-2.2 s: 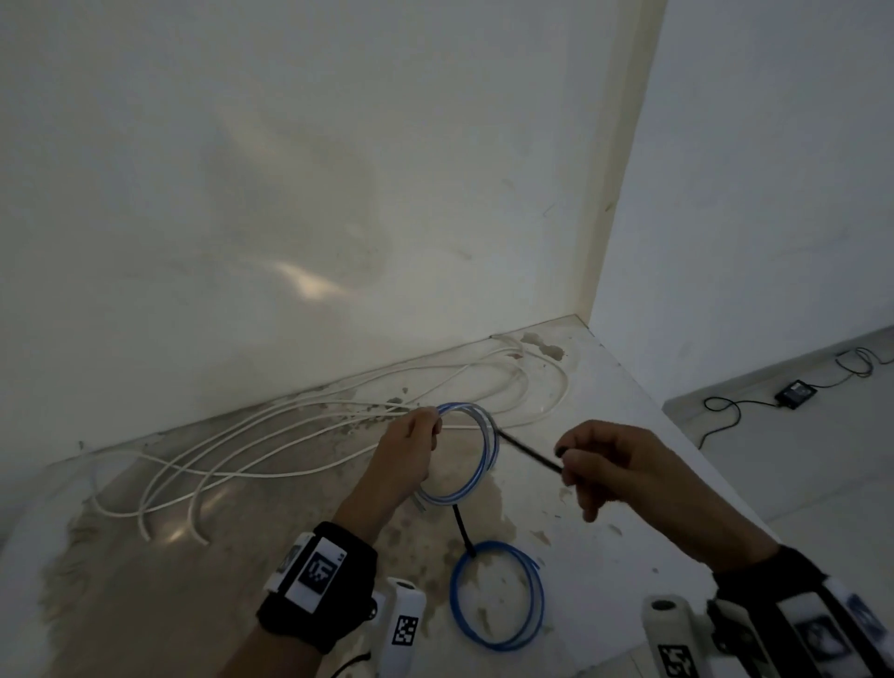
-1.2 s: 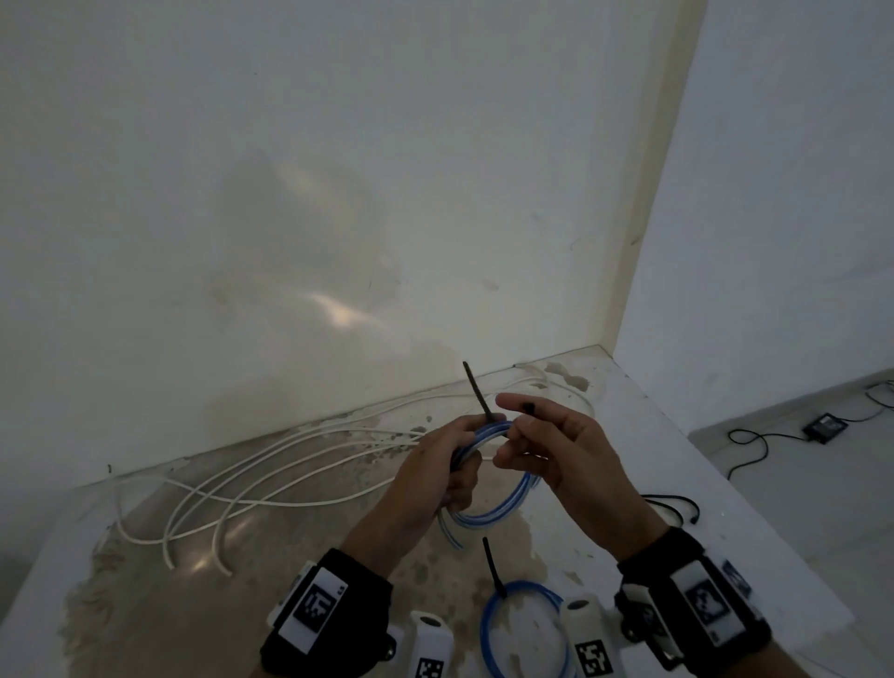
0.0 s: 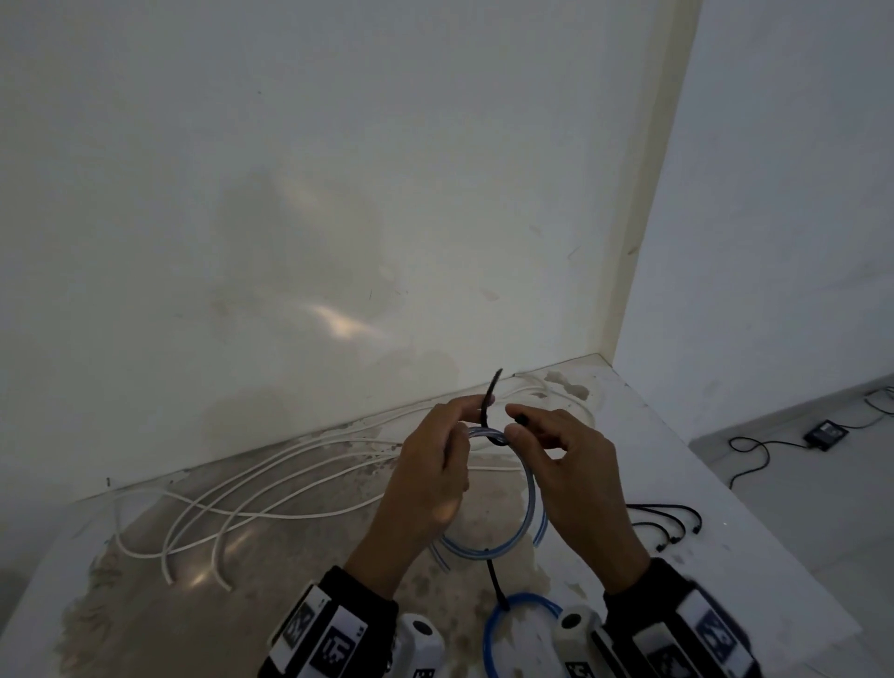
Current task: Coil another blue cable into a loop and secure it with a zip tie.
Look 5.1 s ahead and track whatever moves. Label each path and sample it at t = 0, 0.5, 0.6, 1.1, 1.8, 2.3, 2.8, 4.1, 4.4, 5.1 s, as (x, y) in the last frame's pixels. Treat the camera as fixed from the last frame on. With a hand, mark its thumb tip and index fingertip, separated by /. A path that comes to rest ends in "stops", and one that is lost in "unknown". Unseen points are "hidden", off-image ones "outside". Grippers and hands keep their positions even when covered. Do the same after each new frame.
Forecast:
light blue coiled cable: (489, 493) (487, 510) (487, 514) (486, 529) (477, 522) (476, 516) (478, 510) (477, 494) stops
black zip tie: (486, 414) (494, 426) (492, 433) (495, 448) (478, 458) (482, 454) (479, 453) (479, 441) (477, 446) (475, 448)
left hand: (464, 421)/(489, 400) (476, 428)/(501, 398) (469, 434)/(500, 416) (470, 446)/(502, 437) (460, 434)/(478, 436) (461, 429)/(480, 440) (467, 424)/(486, 432) (468, 413)/(485, 414) (466, 415)/(482, 413) (466, 413)/(482, 422)
right hand: (513, 430)/(510, 408) (513, 424)/(521, 402) (517, 427)/(526, 404) (517, 435)/(508, 411) (491, 444)/(484, 425) (504, 442)/(500, 426) (496, 441)/(494, 426) (496, 427)/(495, 411) (503, 425)/(492, 414) (489, 426)/(481, 417)

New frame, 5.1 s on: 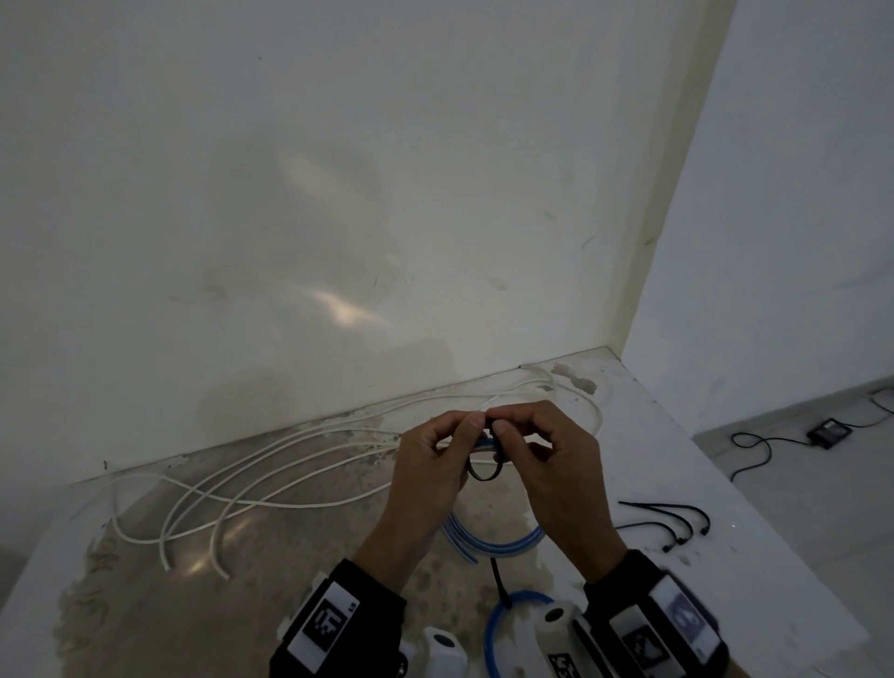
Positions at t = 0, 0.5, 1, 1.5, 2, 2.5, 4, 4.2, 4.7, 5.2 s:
light blue coiled cable: (493, 498) (500, 494) (499, 480) (507, 483) (491, 501) (497, 503) (484, 527) (490, 484) (499, 465) (444, 549)
black zip tie: (486, 450) (511, 416) (473, 401) (491, 405) (491, 414) (498, 416) (492, 425) (497, 386) (444, 358) (454, 459)
left hand: (477, 412)/(494, 422) (483, 421)/(498, 428) (456, 404)/(482, 407) (476, 402)/(498, 407) (479, 418)/(495, 427) (486, 441)/(502, 439) (495, 435)/(485, 454) (483, 423)/(478, 449) (450, 386)/(478, 406) (408, 506)/(424, 520)
right hand: (502, 427)/(494, 418) (553, 383)/(546, 381) (517, 436)/(515, 421) (528, 434)/(533, 429) (508, 452)/(512, 440) (515, 452)/(520, 449) (488, 425)/(482, 426) (496, 386)/(497, 392) (517, 387)/(496, 389) (505, 508)/(488, 527)

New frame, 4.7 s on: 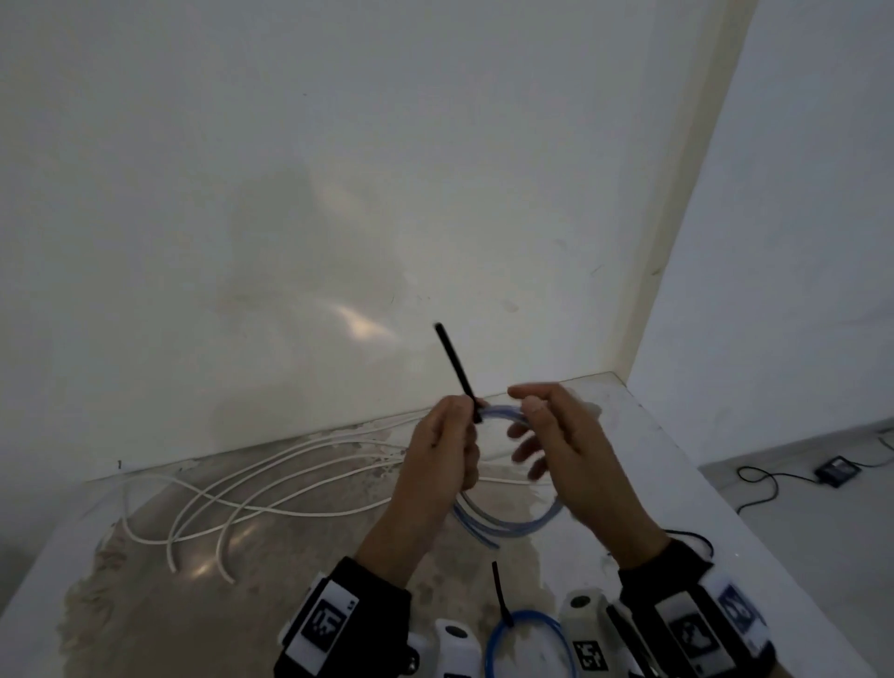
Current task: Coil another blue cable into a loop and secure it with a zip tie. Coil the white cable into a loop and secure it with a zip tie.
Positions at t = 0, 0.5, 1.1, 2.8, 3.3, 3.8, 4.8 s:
light blue coiled cable: (510, 474) (451, 559) (429, 669) (454, 675) hidden hidden hidden
black zip tie: (460, 372) (462, 472) (433, 578) (415, 627) stops
white cable: (366, 455) (366, 455) (366, 455) (366, 455) (366, 443) (367, 427) (459, 405)
left hand: (466, 397)/(491, 418) (417, 515)/(432, 530) (396, 625)/(405, 650) unknown
right hand: (530, 401)/(509, 402) (512, 521)/(495, 539) (543, 568)/(537, 582) (314, 527)/(309, 513) unknown

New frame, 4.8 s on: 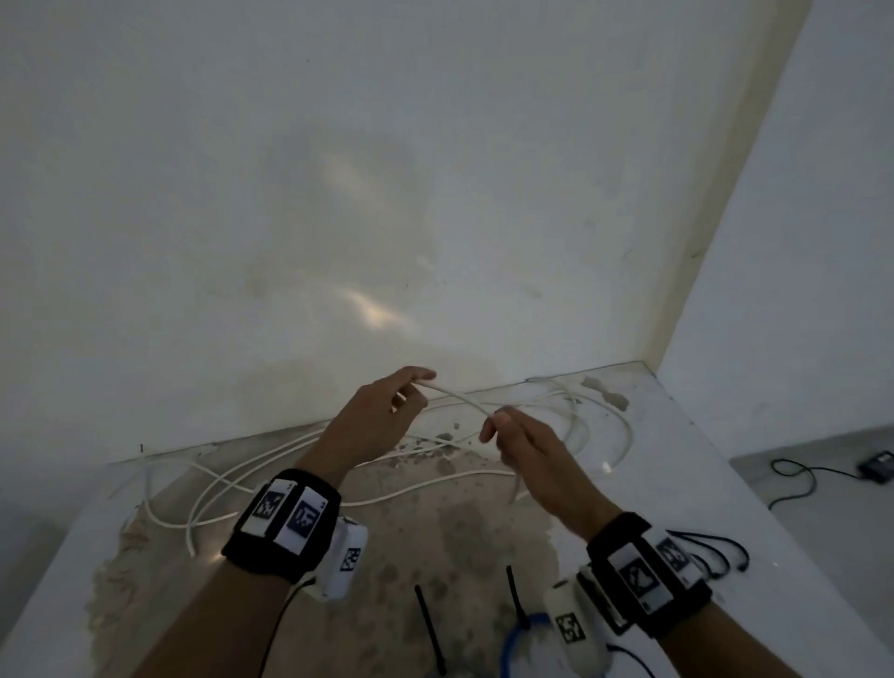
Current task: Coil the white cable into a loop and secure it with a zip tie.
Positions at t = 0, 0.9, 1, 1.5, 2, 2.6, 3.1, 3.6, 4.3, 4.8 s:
white cable: (475, 405) (476, 303) (506, 279) (478, 357) (523, 372) (509, 403) (487, 365) (419, 332) (500, 410) (504, 439)
left hand: (421, 390)/(431, 368) (351, 328)/(371, 315) (348, 315)/(373, 300) (461, 310)/(486, 307) (456, 351)/(469, 377) (498, 352)/(543, 377) (440, 313)/(440, 334) (347, 295)/(357, 309) (459, 348)/(483, 376) (487, 385)/(501, 407)
right hand: (500, 411)/(487, 445) (499, 389)/(493, 363) (546, 348)/(549, 295) (509, 390)/(483, 400) (581, 374)/(565, 368) (560, 343)/(530, 329) (549, 366)/(514, 365) (544, 480)/(522, 494) (502, 378)/(480, 407) (558, 356)/(533, 364)

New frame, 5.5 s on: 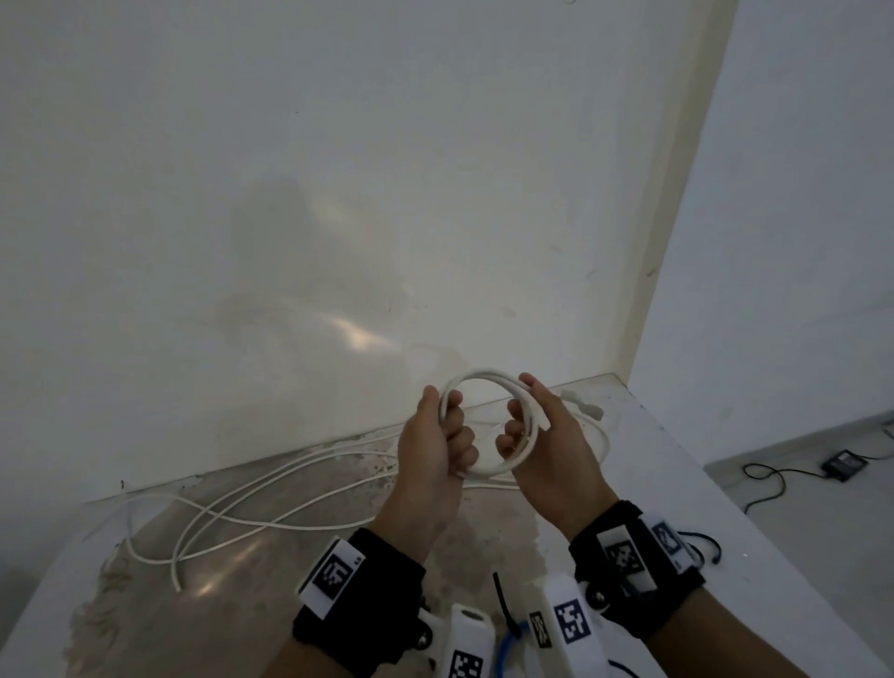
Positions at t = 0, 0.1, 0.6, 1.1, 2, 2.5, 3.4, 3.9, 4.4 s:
white cable: (489, 422) (478, 425) (467, 423) (483, 430) (534, 440) (548, 459) (565, 474) (539, 469) (531, 438)
black zip tie: (632, 553) (632, 553) (632, 553) (632, 553) (632, 553) (632, 553) (648, 558) (654, 560) (580, 386)
left hand: (436, 390)/(466, 408) (422, 386)/(443, 406) (411, 376)/(420, 407) (437, 381)/(459, 412) (482, 418)/(512, 442) (484, 416)/(517, 430) (524, 439)/(535, 461) (493, 436)/(505, 456) (483, 418)/(497, 437)
right hand: (528, 385)/(520, 381) (546, 394)/(535, 386) (597, 409)/(581, 419) (523, 410)/(491, 412) (567, 394)/(546, 402) (587, 441)/(570, 455) (617, 505)/(594, 518) (688, 586)/(680, 585) (574, 391)/(567, 385)

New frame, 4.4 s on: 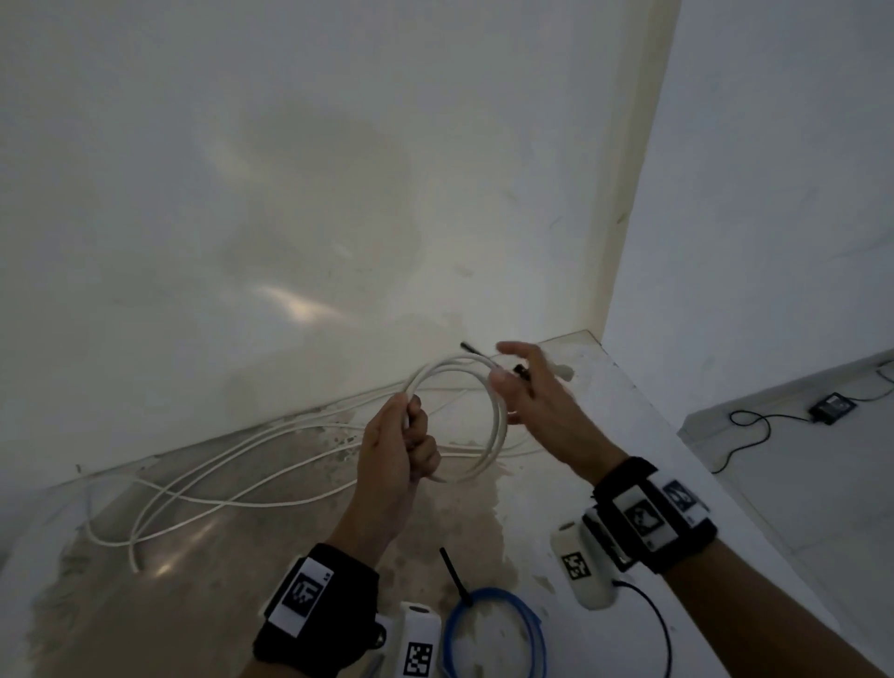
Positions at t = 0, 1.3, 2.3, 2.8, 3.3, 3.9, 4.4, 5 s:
white cable: (455, 418) (371, 438) (361, 459) (369, 485) (366, 486) (356, 494) stops
black zip tie: (494, 362) (471, 367) (314, 395) (328, 414) (325, 414) (330, 433) stops
left hand: (405, 398)/(415, 420) (338, 378)/(338, 425) (326, 397)/(364, 384) (339, 410)/(368, 388) (336, 410)/(356, 374) (336, 413)/(359, 393) (338, 414)/(365, 391) (338, 408)/(356, 384)
right hand: (500, 364)/(500, 356) (517, 370)/(488, 352) (389, 392)/(351, 384) (393, 398)/(379, 374) (385, 396)/(384, 375) (377, 402)/(372, 390) (377, 396)/(373, 394) (368, 404)/(364, 391)

